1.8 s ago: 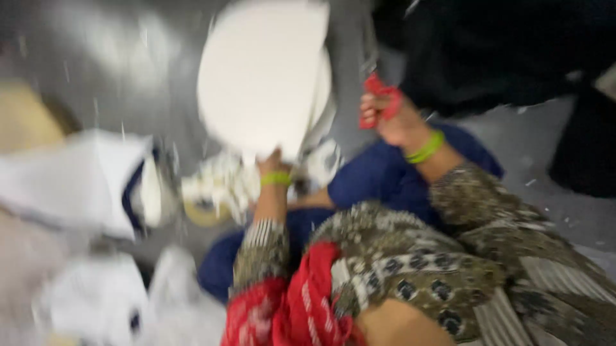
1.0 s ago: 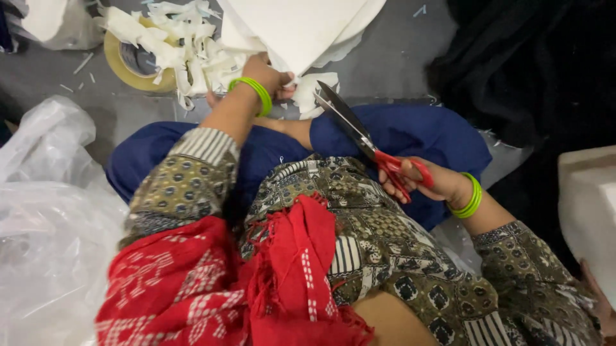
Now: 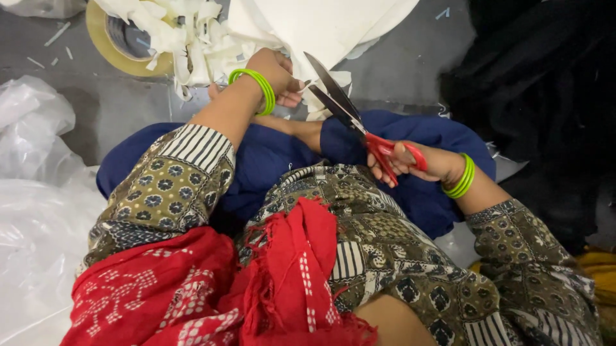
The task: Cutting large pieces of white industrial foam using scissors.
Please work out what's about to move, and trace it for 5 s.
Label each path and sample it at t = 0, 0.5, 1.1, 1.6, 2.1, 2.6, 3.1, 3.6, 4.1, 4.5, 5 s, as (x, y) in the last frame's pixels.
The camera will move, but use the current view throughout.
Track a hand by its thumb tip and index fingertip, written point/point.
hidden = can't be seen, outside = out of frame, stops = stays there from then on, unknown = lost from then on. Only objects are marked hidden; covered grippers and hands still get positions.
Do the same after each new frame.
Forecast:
red-handled scissors: (360, 130) (353, 121) (347, 116) (346, 117) (323, 95) (322, 82) (323, 84) (319, 85) (320, 81) (299, 59) (298, 57)
large white foam piece: (320, 29) (319, 28) (318, 23) (322, 20) (322, 15) (326, 14) (334, 14) (331, 7) outside outside outside
thin white foam strip: (298, 79) (297, 68) (291, 69) (287, 68) (284, 65) (285, 59) (282, 52) (272, 42) (249, 43) (243, 40) (242, 29)
left hand: (301, 82)/(297, 75) (301, 85)/(298, 81) (296, 86)/(288, 84) (276, 93)/(273, 83) (275, 100)/(273, 94) (276, 103)/(273, 91) (276, 98)/(276, 90) (280, 103)/(276, 90) (215, 65)/(212, 50) (218, 76)/(215, 58) (225, 62)/(214, 49)
right hand: (400, 144)/(371, 166) (391, 142)/(365, 155) (364, 142)/(365, 148) (379, 126)/(360, 154) (358, 96)/(336, 127) (349, 104)/(333, 114) (343, 105)/(336, 116) (334, 111)/(339, 118) (346, 93)/(333, 116) (330, 75)/(310, 101) (322, 79)/(309, 99)

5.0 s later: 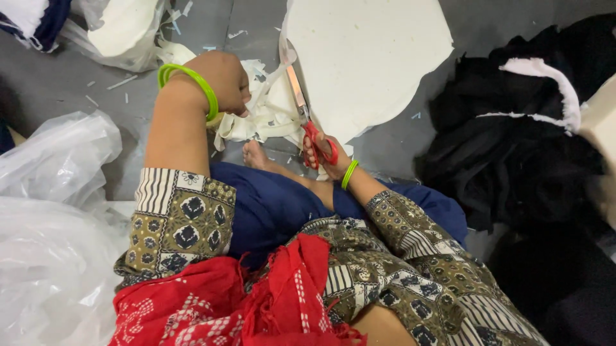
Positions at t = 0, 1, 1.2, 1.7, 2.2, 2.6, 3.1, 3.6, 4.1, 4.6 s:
red-handled scissors: (304, 113) (291, 88) (290, 79) (286, 72) (285, 80) (285, 54) (277, 26) (278, 20) (274, 40) (287, 12)
large white foam piece: (362, 60) (362, 52) (364, 50) (361, 45) (360, 42) (364, 41) (363, 36) stops
thin white foam strip: (264, 86) (249, 13) (251, 10) (251, 11) outside outside outside outside outside outside
left hand: (245, 109)/(237, 98) outside outside outside outside outside outside outside outside outside
right hand: (323, 133)/(309, 148) (317, 102)/(288, 122) (317, 92)/(287, 111) (309, 88)/(286, 103) (313, 97)/(284, 115) (309, 69)/(275, 87) (299, 36)/(265, 51) (290, 33)/(269, 45) (298, 59)/(263, 69) (309, 28)/(272, 38)

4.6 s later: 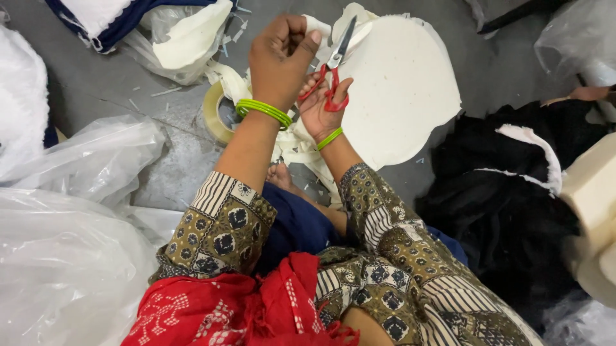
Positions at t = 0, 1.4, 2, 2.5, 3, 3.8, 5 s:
red-handled scissors: (334, 61) (341, 55) (343, 57) (376, 98) (433, 188) (421, 182) (393, 182)
large white foam piece: (390, 90) (396, 87) (394, 88) (390, 98) (390, 98) (398, 97) (417, 115)
thin white foam strip: (321, 34) (330, 35) (329, 38) (310, 16) (275, 38) stops
left hand: (317, 33)/(309, 31) (331, 40)/(324, 39) (329, 42)/(322, 42) (306, 21)/(311, 19) (321, 80)/(304, 54) (330, 74)/(322, 87) (416, 185)/(430, 126)
right hand: (351, 77)/(317, 78) (349, 67)/(315, 52) (355, 69)/(331, 72) (395, 123)/(370, 127) (449, 199)/(424, 207) (423, 184)/(412, 189) (385, 175)/(384, 173)

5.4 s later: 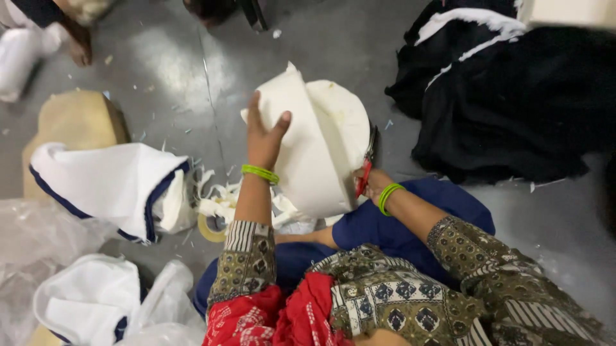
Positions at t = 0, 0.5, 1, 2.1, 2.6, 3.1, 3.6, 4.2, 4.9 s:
red-handled scissors: (369, 161) (370, 158) (398, 144) (390, 219) (395, 214) (390, 206) (379, 203) (384, 199) (378, 205)
large white foam piece: (310, 142) (307, 144) (297, 162) (290, 183) (294, 186) (288, 184) (284, 184) stops
left hand: (282, 113)/(248, 93) (266, 139)/(274, 133) (250, 181)/(257, 168) (264, 200)/(256, 186) (259, 202)/(255, 189) (264, 202)/(254, 188) (274, 206)/(259, 191) (277, 207)/(259, 189) (282, 208)/(259, 189)
right hand: (354, 172)/(357, 173) (356, 163)/(362, 164) (400, 163)/(396, 167) (393, 265)/(404, 227) (389, 247)/(403, 218) (382, 241)/(397, 208) (370, 240)/(390, 205) (374, 238)/(396, 216) (374, 250)/(392, 217)

